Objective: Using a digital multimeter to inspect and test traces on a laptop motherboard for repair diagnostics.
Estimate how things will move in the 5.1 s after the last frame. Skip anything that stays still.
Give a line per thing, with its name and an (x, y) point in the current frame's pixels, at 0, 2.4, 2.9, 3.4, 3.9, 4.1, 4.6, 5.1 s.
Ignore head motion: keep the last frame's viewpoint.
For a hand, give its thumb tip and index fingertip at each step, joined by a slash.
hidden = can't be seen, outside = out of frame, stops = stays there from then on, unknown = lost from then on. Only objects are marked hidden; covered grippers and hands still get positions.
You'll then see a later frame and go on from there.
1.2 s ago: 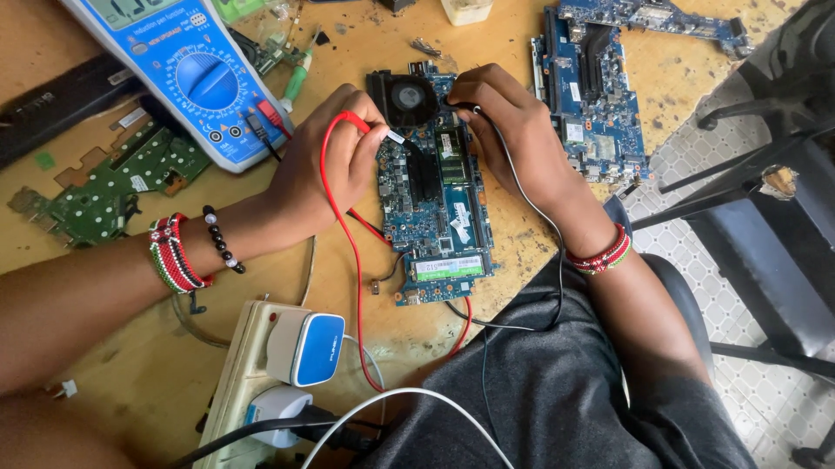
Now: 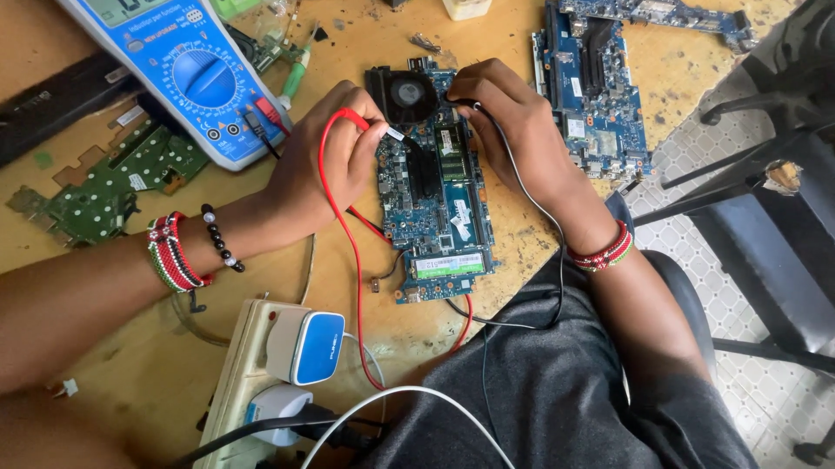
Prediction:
black multimeter probe: (466, 103) (604, 445) (622, 359) (659, 184) (509, 76) (512, 74) (506, 87) (501, 97)
right hand: (464, 107)/(448, 99) (619, 343)/(634, 339) unknown

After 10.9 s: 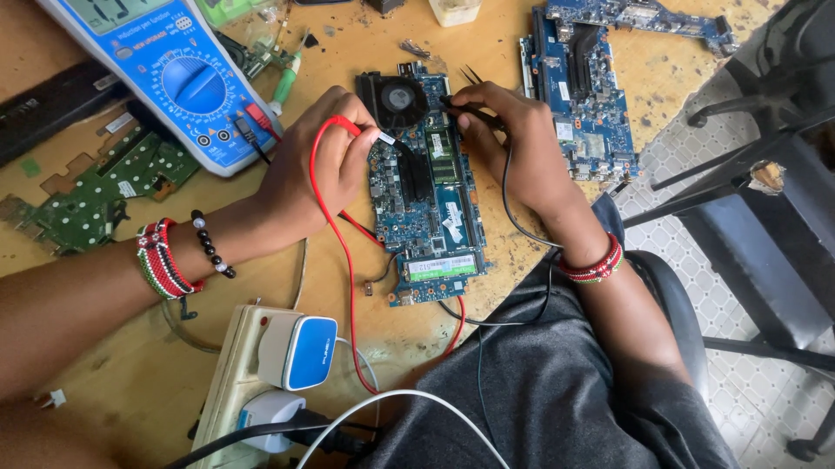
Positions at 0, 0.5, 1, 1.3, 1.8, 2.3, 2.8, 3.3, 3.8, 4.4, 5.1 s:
black multimeter probe: (475, 113) (474, 114) (475, 114) (479, 106) (480, 107) (478, 109) (473, 109) (485, 98) stops
right hand: (462, 116)/(453, 104) (461, 115)/(451, 105) (459, 117)/(450, 103) (468, 110)/(457, 97) (467, 111)/(455, 99) (465, 112)/(453, 100) (463, 114)/(449, 101) (474, 101)/(467, 94) (478, 97)/(467, 89) stops

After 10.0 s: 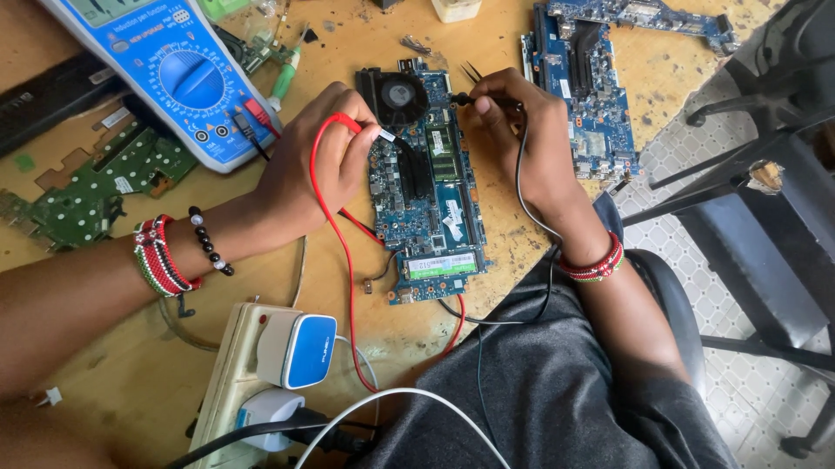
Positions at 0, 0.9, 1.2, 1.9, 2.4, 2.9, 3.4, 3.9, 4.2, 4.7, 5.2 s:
black multimeter probe: (489, 102) (487, 105) (487, 104) (502, 90) (497, 92) (495, 94) (494, 94) (493, 95) (492, 95) (489, 95) (485, 91)
right hand: (476, 96)/(473, 102) (472, 100)/(471, 108) (471, 101)/(472, 110) (490, 84)/(490, 89) (485, 87)/(482, 92) (482, 89)/(480, 95) (482, 89)/(479, 94) (481, 90)/(479, 95) (481, 90)/(478, 94) (478, 91)/(478, 91) (470, 96)/(472, 90)

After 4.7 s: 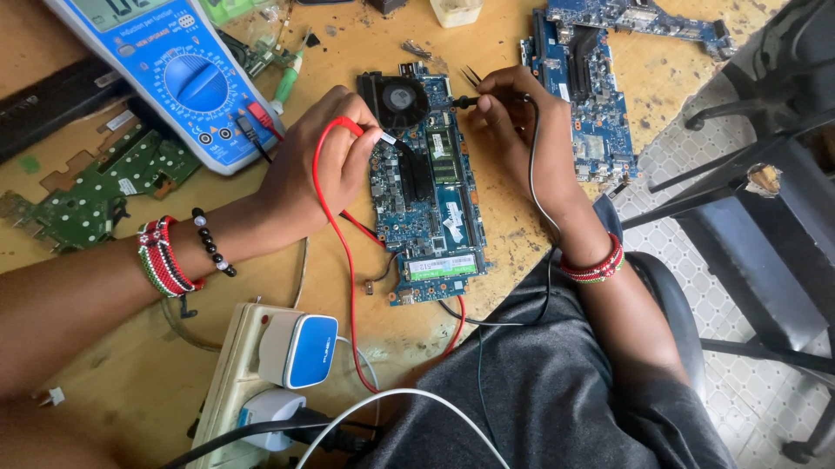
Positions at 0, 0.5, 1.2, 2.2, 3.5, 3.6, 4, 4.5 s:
black multimeter probe: (491, 99) (486, 96) (483, 91) (486, 85) (504, 101) (507, 111) (501, 109) (500, 104)
right hand: (479, 96)/(480, 95) (472, 100)/(474, 95) (483, 94)/(480, 86) (496, 86)/(485, 81) (478, 103)/(486, 97) stops

